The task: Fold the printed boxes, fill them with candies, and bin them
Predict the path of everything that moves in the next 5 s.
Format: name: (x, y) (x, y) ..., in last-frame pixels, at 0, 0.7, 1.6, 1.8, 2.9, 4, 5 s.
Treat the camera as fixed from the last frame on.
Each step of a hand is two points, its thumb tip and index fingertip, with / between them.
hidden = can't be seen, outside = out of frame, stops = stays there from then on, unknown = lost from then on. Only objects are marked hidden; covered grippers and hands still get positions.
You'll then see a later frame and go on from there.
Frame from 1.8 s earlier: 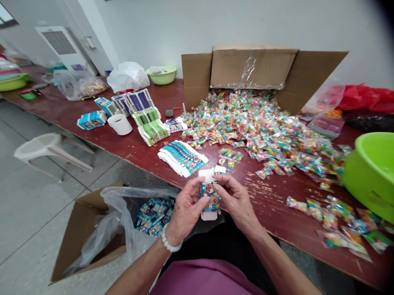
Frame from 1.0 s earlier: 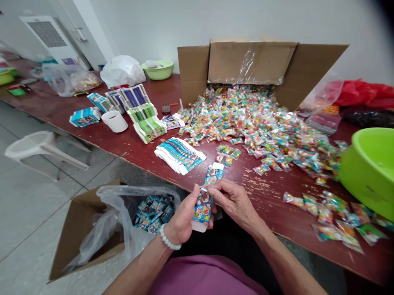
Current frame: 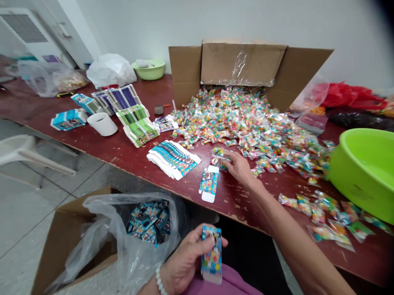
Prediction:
blue printed candy box: (211, 253) (204, 215) (210, 218) (208, 219) (186, 218) hidden hidden
blue printed candy box: (209, 182) (209, 182) (209, 182) (209, 182) (214, 187) (203, 232) (207, 212)
yellow-green wrapped candy: (223, 165) (240, 165) hidden hidden hidden hidden hidden
left hand: (213, 236)/(213, 233) (212, 220)/(210, 211) (211, 198)/(218, 199) (207, 195)/(216, 200) (185, 200)/(190, 197) (214, 250)/(223, 229) (209, 208)/(194, 187)
right hand: (223, 161)/(220, 158) (241, 159)/(241, 162) (216, 205)/(212, 194) (213, 203)/(211, 201) (209, 201)/(207, 196) (207, 205)/(205, 190) (210, 201)/(210, 187)

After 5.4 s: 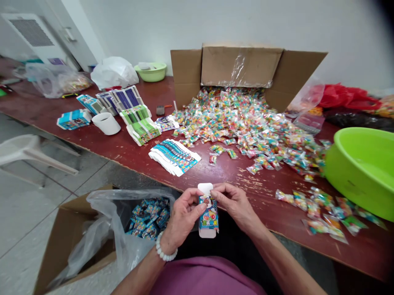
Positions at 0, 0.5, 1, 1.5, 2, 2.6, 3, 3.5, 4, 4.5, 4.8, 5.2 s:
blue printed candy box: (207, 212) (204, 220) (204, 214) (206, 225) (177, 258) (197, 215) (198, 217) (199, 217) (200, 220) (198, 222) (198, 219) (195, 221)
left hand: (209, 204)/(204, 197) (202, 195)/(212, 196) (201, 191)/(216, 194) (206, 208)/(209, 203) (181, 262)/(185, 248) (202, 210)/(204, 202) (199, 202)/(208, 198) (197, 195)/(207, 198) (199, 200)/(209, 197) (194, 194)/(207, 197) (200, 197)/(207, 195) (197, 196)/(209, 195)
right hand: (211, 193)/(212, 196) (210, 197)/(210, 201) (208, 195)/(212, 198) (208, 181)/(206, 179) (214, 167)/(211, 166) (206, 195)/(199, 196) (204, 206)/(200, 196) (207, 202)/(207, 205) (211, 199)/(210, 203) (208, 210)/(203, 210) (202, 209)/(202, 207) (201, 212)/(200, 215)

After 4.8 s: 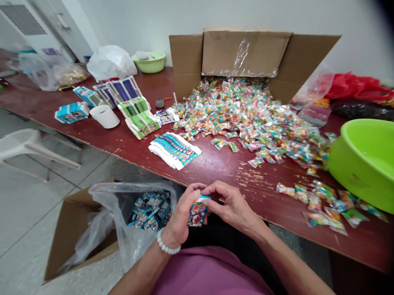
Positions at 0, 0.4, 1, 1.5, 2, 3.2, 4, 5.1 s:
blue printed candy box: hidden (187, 155) (186, 156) (190, 164) (199, 200) (194, 205) (199, 206) (185, 240)
left hand: (199, 189)/(206, 188) (197, 189)/(209, 187) (156, 195)/(157, 189) (164, 173)/(165, 167) (208, 207)/(214, 202) (198, 195)/(198, 190) (195, 183)/(209, 194) (186, 254)/(190, 237)
right hand: (201, 202)/(201, 199) (200, 204)/(200, 207) (190, 156)/(196, 148) (202, 154)/(207, 156) (205, 184)/(202, 170) (200, 184)/(203, 185) (203, 186)/(201, 188) (253, 161)/(249, 158)

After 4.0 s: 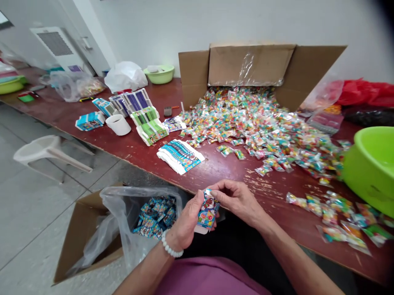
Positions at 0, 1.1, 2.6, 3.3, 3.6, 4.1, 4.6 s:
blue printed candy box: (207, 213) (192, 247) (210, 223) (206, 220) hidden hidden hidden
blue printed candy box: (191, 161) (191, 161) (191, 161) (191, 161) (191, 161) (190, 161) (198, 209)
left hand: (202, 190)/(216, 201) (192, 262)/(197, 245) (206, 193)/(218, 202) (207, 197)/(217, 193) (181, 205)/(182, 197) (172, 187)/(170, 179) (203, 216)/(217, 210)
right hand: (210, 192)/(208, 194) (261, 169)/(257, 165) (215, 209)/(213, 210) (209, 217)/(207, 211) (203, 172)/(204, 167) (198, 157)/(202, 157) (204, 185)/(205, 184)

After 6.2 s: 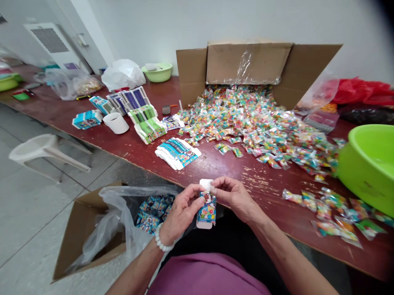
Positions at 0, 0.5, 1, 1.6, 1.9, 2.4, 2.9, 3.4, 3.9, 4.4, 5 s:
blue printed candy box: (206, 207) (202, 210) (202, 208) (202, 203) (200, 205) (208, 217) (185, 238) (204, 204) (200, 210) (195, 212) (193, 213)
green wrapped candy: (237, 152) (237, 152) (237, 152) (237, 152) (237, 152) (237, 152) (229, 164) hidden hidden hidden hidden
left hand: (207, 199)/(208, 193) (200, 189)/(213, 192) (202, 190)/(214, 195) (203, 187)/(215, 192) (200, 185)/(214, 190) (210, 206)/(212, 200) (190, 247)/(192, 237) (211, 209)/(210, 200) (201, 192)/(206, 192) (195, 186)/(208, 190) (198, 192)/(207, 190)
right hand: (211, 192)/(212, 186) (210, 192)/(209, 195) (208, 192)/(207, 195) (206, 189)/(208, 196) (206, 190)/(205, 197) (225, 163)/(223, 162) (230, 163)/(228, 165) (212, 194)/(208, 189) (205, 198)/(203, 191) (202, 198)/(201, 201) (202, 200)/(200, 201)

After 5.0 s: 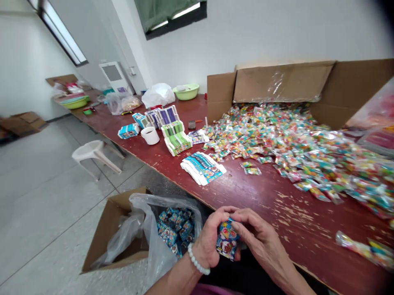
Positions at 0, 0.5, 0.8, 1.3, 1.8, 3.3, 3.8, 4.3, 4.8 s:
blue printed candy box: (227, 238) (199, 223) hidden hidden hidden hidden hidden hidden hidden
blue printed candy box: (212, 173) (212, 173) (212, 173) (212, 170) (232, 221) (240, 220) (238, 232) (231, 235) (232, 232)
green-orange wrapped candy: (252, 171) (252, 171) (251, 170) (250, 176) (262, 180) stops
left hand: (228, 214)/(237, 212) (203, 215)/(206, 213) (204, 188)/(201, 179) (211, 176)/(206, 171) (243, 237)/(242, 227) (240, 216)/(233, 201) (238, 220)/(231, 208) (227, 205)/(244, 222) (228, 207)/(245, 220)
right hand: (234, 225)/(231, 224) (229, 211)/(228, 200) (251, 170)/(254, 163) (249, 177)/(251, 172) (240, 203)/(236, 205) (244, 209)/(242, 204) (241, 213)/(241, 208) (238, 216)/(237, 218) (237, 214)/(234, 220)

